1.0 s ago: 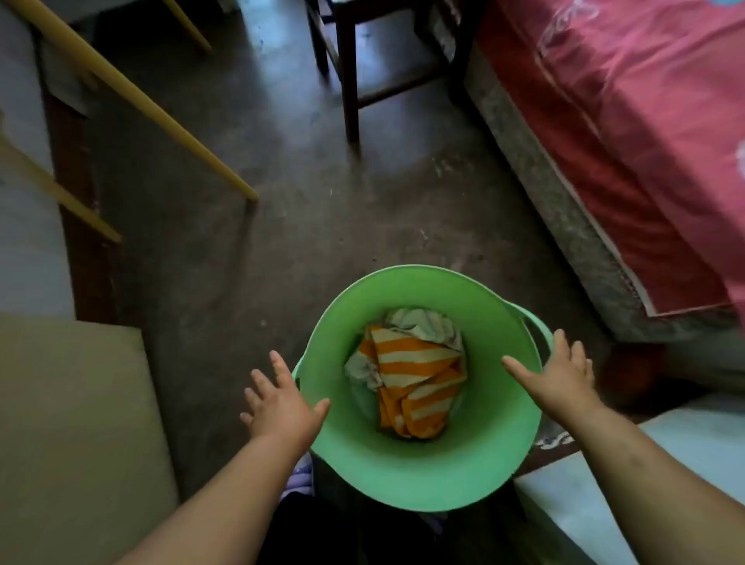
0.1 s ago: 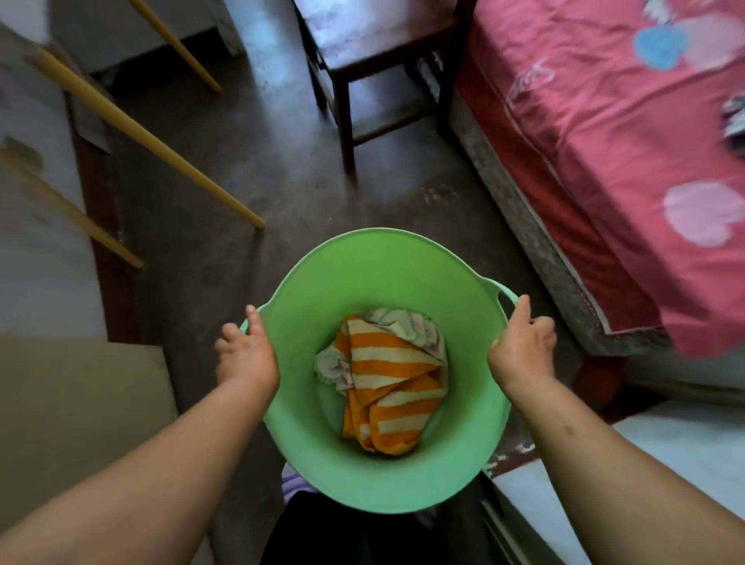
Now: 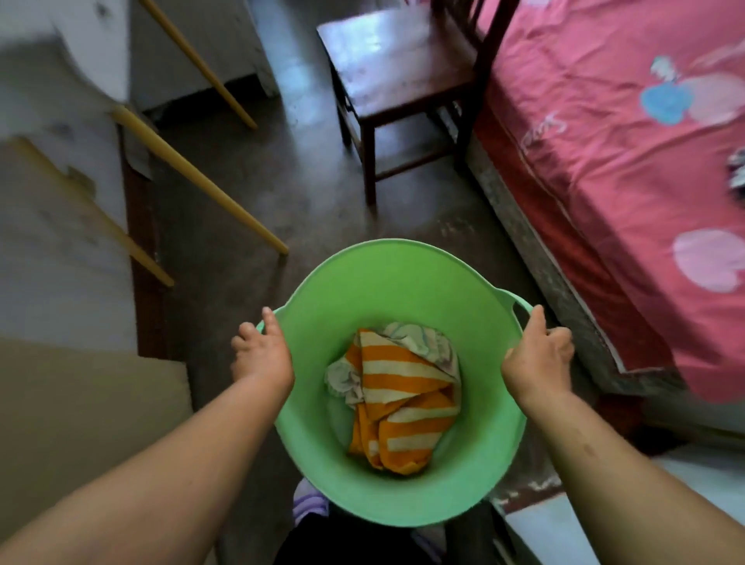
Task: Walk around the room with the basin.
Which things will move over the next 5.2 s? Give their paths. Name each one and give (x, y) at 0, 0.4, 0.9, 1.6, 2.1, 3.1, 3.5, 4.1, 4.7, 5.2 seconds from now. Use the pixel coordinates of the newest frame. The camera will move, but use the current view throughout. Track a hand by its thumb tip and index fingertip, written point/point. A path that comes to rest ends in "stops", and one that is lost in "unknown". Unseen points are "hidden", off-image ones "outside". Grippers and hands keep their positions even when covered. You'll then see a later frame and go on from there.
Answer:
green plastic basin with clothes: (397, 382) (344, 230) outside outside outside outside outside outside outside outside
left hand: (263, 363)/(260, 306) (199, 194)/(195, 132) outside outside outside outside outside outside outside outside
right hand: (522, 350)/(542, 306) (497, 183)/(536, 140) outside outside outside outside outside outside outside outside

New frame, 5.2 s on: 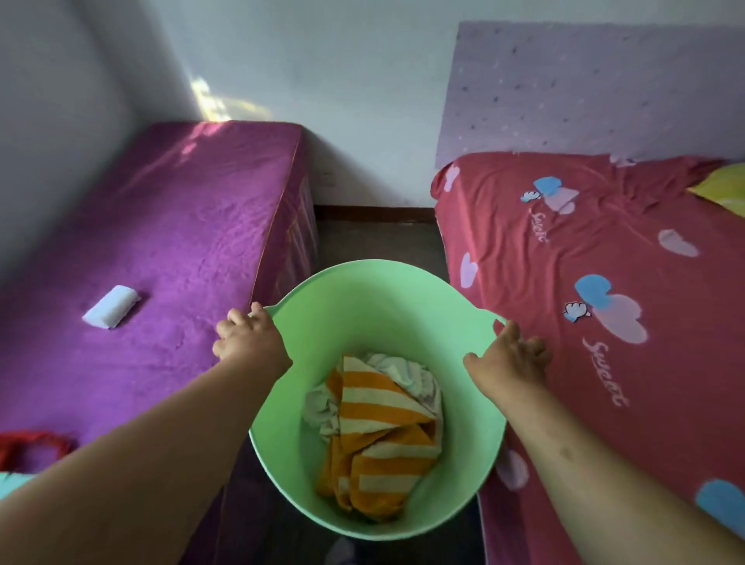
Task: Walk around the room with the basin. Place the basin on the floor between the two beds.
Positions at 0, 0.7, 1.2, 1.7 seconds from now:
green plastic basin with clothes: (377, 398) (377, 219) (373, 172) (378, 171)
left hand: (289, 361)/(250, 302) (324, 201)/(299, 166) (333, 162)/(316, 137) (347, 166)/(332, 150)
right hand: (472, 356)/(505, 330) (435, 197)/(462, 186) (419, 161)/(442, 155) (414, 168)/(434, 164)

